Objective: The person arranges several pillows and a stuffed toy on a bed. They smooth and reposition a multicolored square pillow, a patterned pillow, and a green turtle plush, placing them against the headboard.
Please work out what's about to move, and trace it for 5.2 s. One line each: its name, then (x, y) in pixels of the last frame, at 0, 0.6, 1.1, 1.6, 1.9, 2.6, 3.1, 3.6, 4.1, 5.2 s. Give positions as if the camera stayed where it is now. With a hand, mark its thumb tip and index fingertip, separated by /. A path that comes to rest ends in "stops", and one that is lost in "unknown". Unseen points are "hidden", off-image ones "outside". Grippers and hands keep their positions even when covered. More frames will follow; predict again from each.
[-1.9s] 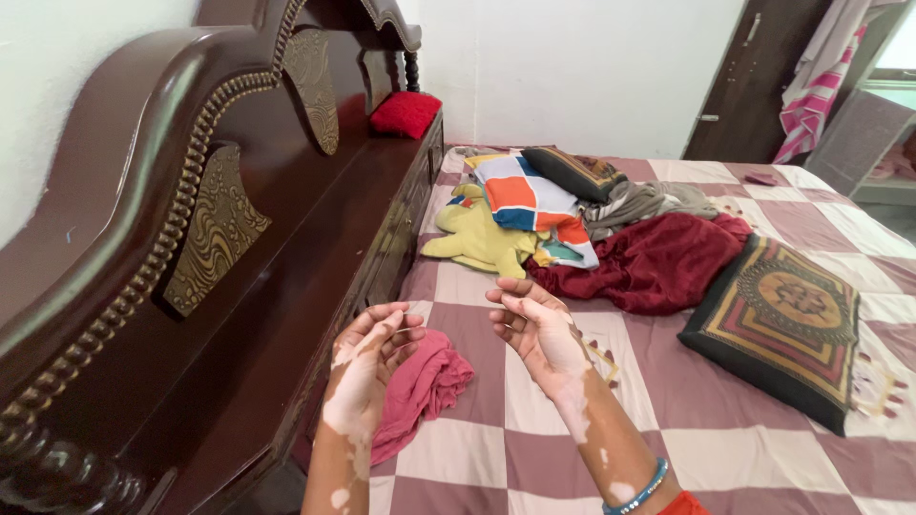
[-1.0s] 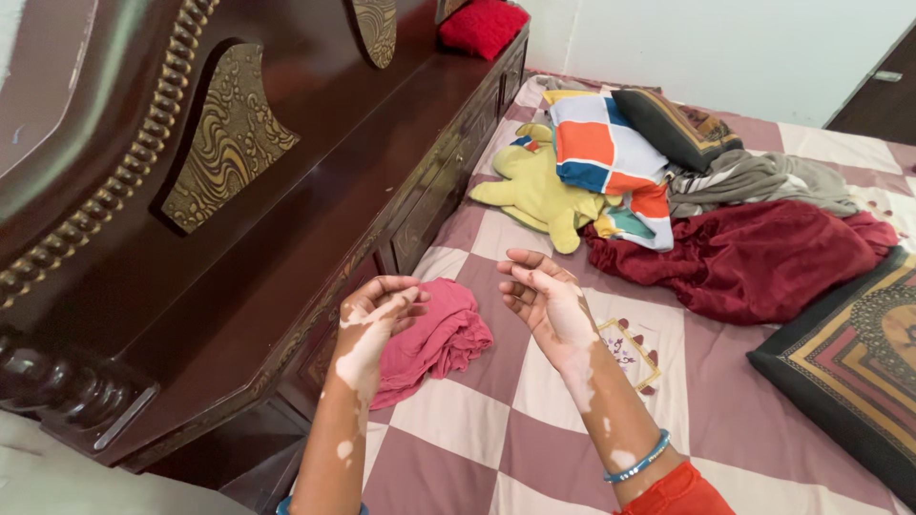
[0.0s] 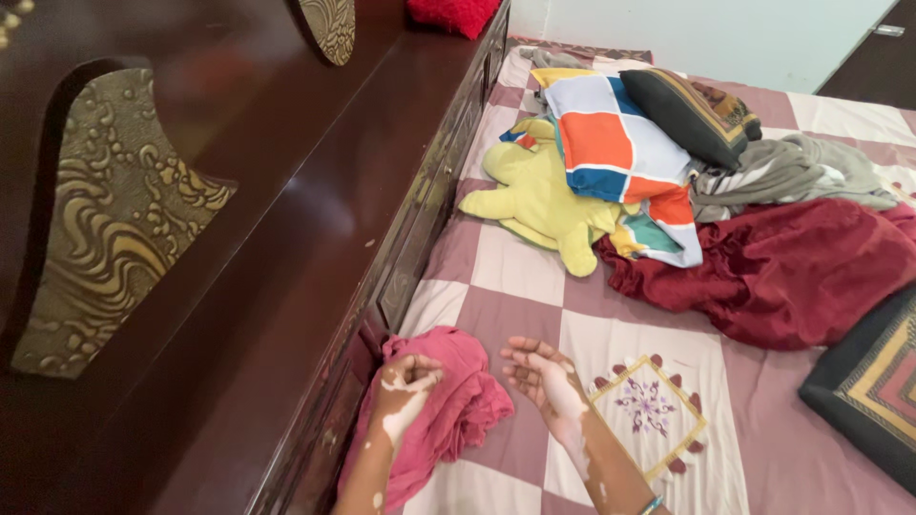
multicolored checked pillow: (613, 136) (613, 136) (613, 136) (613, 136) (612, 138) (607, 139) (616, 193) (602, 276) (632, 462) (676, 509)
green and yellow turtle plush: (541, 197) (541, 197) (541, 197) (541, 197) (541, 197) (541, 197) (541, 197) (508, 186) (526, 265) (526, 265)
left hand: (436, 376)/(439, 367) (453, 393)/(443, 373) (520, 302)/(520, 295) (566, 229)/(565, 227) (569, 188)/(567, 197) (586, 199)/(582, 211) (636, 310)/(623, 328) (659, 482)/(641, 480) outside (553, 471)/(549, 449)
right hand: (525, 356)/(514, 344) (531, 353)/(518, 345) (584, 292)/(577, 286) (610, 251)/(600, 242) (621, 244)/(615, 237) (629, 242)/(619, 233) (653, 260)/(619, 263) (668, 384)/(660, 399) outside outside

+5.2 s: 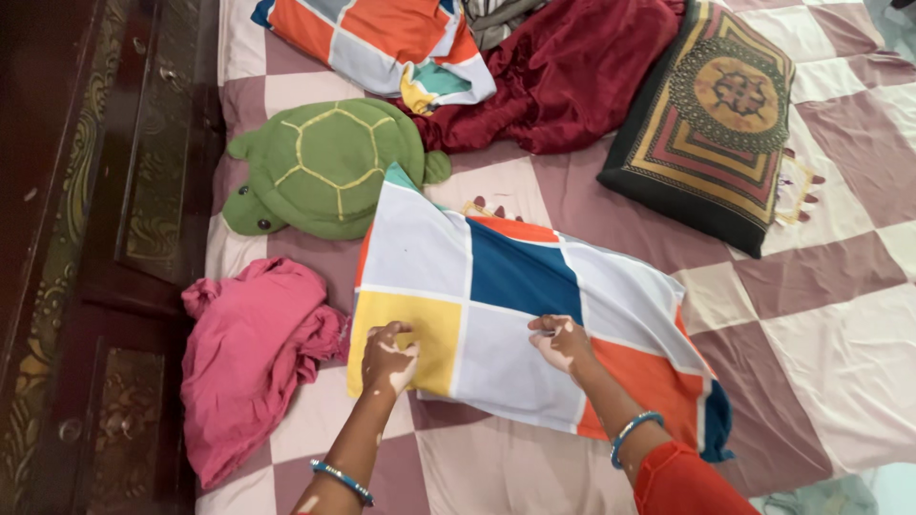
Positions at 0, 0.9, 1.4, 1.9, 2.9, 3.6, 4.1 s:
multicolored checked pillow: (522, 322) (484, 346) (483, 341) (472, 335) (515, 311) (516, 319) (520, 310)
left hand: (412, 346)/(406, 329) (278, 384)/(261, 379) (337, 267)/(327, 251) (350, 202)/(340, 202) (385, 236)/(371, 237) (424, 369)/(439, 358) (500, 295)/(510, 266)
right hand: (534, 339)/(532, 330) (448, 312)/(450, 299) (529, 297)/(529, 289) (602, 289)/(642, 277) (719, 289)/(713, 286) (543, 392)/(541, 375) (504, 312)/(505, 283)

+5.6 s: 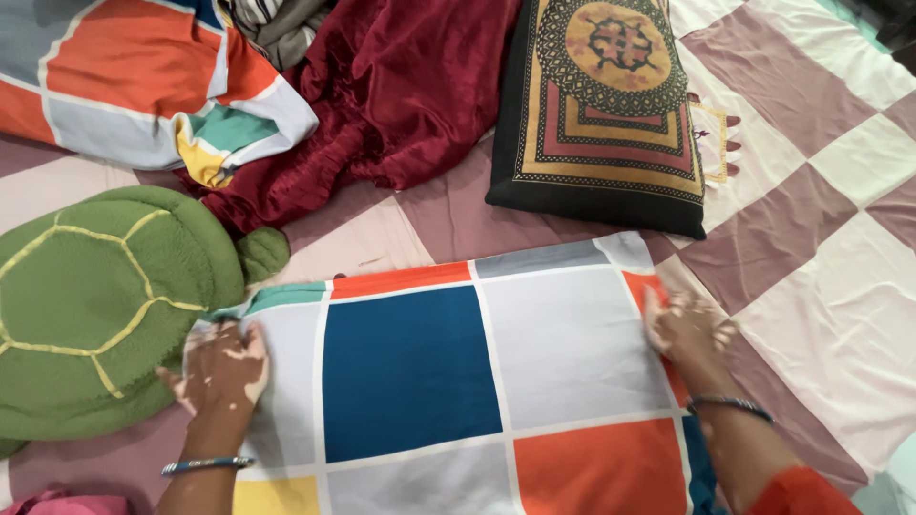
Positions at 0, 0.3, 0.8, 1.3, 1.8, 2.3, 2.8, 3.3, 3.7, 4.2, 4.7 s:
multicolored checked pillow: (451, 401) (448, 412) (448, 412) (448, 412) (448, 412) (455, 391) (398, 340) (433, 430) (435, 417) (443, 376) (435, 353)
left hand: (259, 323)/(226, 316) (423, 351)/(407, 320) (323, 478)/(278, 443) outside/(396, 475) outside/(331, 503) outside (257, 464)/(282, 417) (342, 442)/(298, 404) (346, 392)/(340, 385) (390, 295)/(382, 273) (489, 267)/(459, 217)
right hand: (643, 290)/(683, 276) (502, 353)/(527, 313) (660, 445)/(707, 422) outside/(465, 471) outside/(522, 498) (488, 399)/(486, 356) (551, 362)/(535, 352) (532, 435)/(556, 390) (461, 405)/(467, 389) (546, 283)/(534, 264) (539, 280)/(537, 269)

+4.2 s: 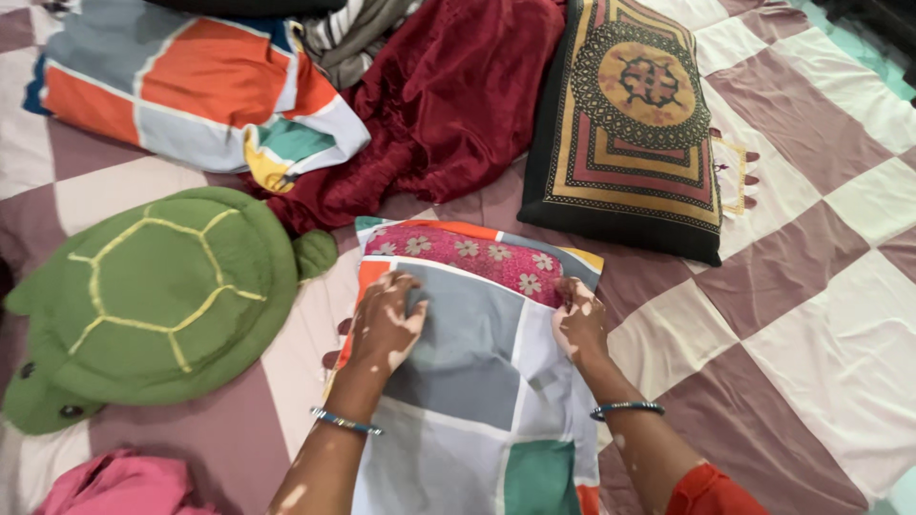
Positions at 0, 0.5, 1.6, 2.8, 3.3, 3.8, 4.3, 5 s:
multicolored checked pillow: (465, 383) (457, 362) (470, 348) (466, 364) (462, 358) (460, 365) (465, 360) (455, 351)
left hand: (424, 302)/(417, 281) (515, 282)/(488, 234) (354, 229)/(361, 217) (389, 243)/(389, 234) (412, 250)/(394, 226) (417, 253)/(411, 246) (415, 233)/(415, 228) (479, 278)/(480, 255)
right hand: (567, 300)/(556, 282) (559, 297)/(558, 286) (576, 266)/(587, 265) (438, 309)/(429, 269) (449, 269)/(449, 257) (430, 284)/(424, 268) (428, 304)/(418, 289) (512, 306)/(501, 292)

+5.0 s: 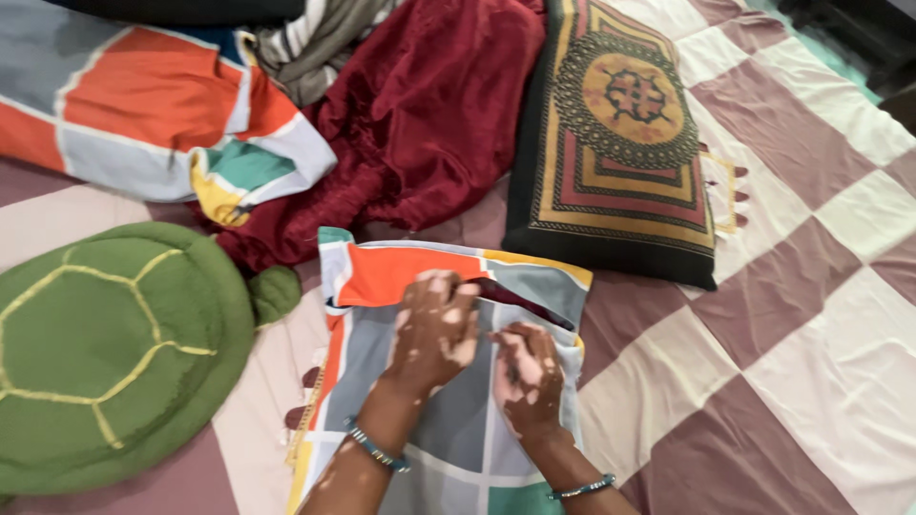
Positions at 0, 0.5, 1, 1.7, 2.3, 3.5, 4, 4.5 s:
multicolored checked pillow: (447, 393) (445, 375) (466, 366) (470, 380) (465, 369) (443, 462) outside outside
left hand: (470, 315)/(470, 289) (563, 287)/(568, 272) (417, 312)/(418, 284) (362, 315)/(361, 300) (353, 272)/(347, 261) (299, 450)/(297, 456) (389, 484)/(371, 461) (304, 467)/(300, 457)
right hand: (508, 345)/(495, 331) (526, 328)/(529, 314) (543, 325)/(552, 304) (579, 300)/(578, 288) (576, 294)/(570, 294) (570, 362)/(598, 353) (552, 440)/(523, 444) (409, 431)/(398, 428)

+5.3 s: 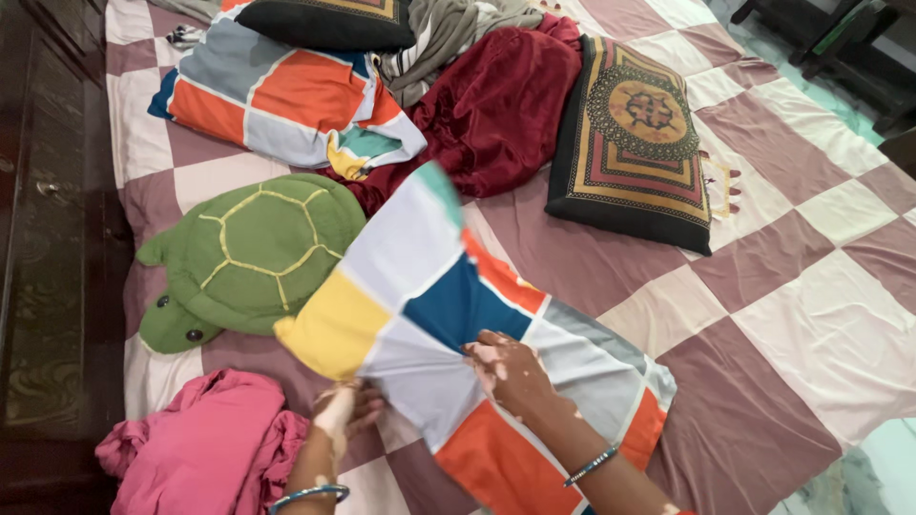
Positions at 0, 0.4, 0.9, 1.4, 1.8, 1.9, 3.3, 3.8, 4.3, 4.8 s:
multicolored checked pillow: (472, 358) (470, 362) (494, 359) (494, 334) stops
pink cloth: (203, 446) (203, 446) (203, 446) (203, 446) (229, 475) (244, 460) (43, 366) outside outside (340, 446)
left hand: (359, 383)/(368, 384) (380, 411)/(378, 411) (396, 438)/(390, 443) (361, 366)/(334, 344) (262, 489)/(215, 455) (247, 479)/(208, 450) outside outside outside outside/(178, 507)
right hand: (472, 357)/(465, 337) (553, 375)/(600, 358) (651, 331)/(676, 319) (464, 342)/(451, 331) (387, 405)/(377, 395) (357, 421)/(348, 400) outside outside outside (336, 459)/(317, 436)

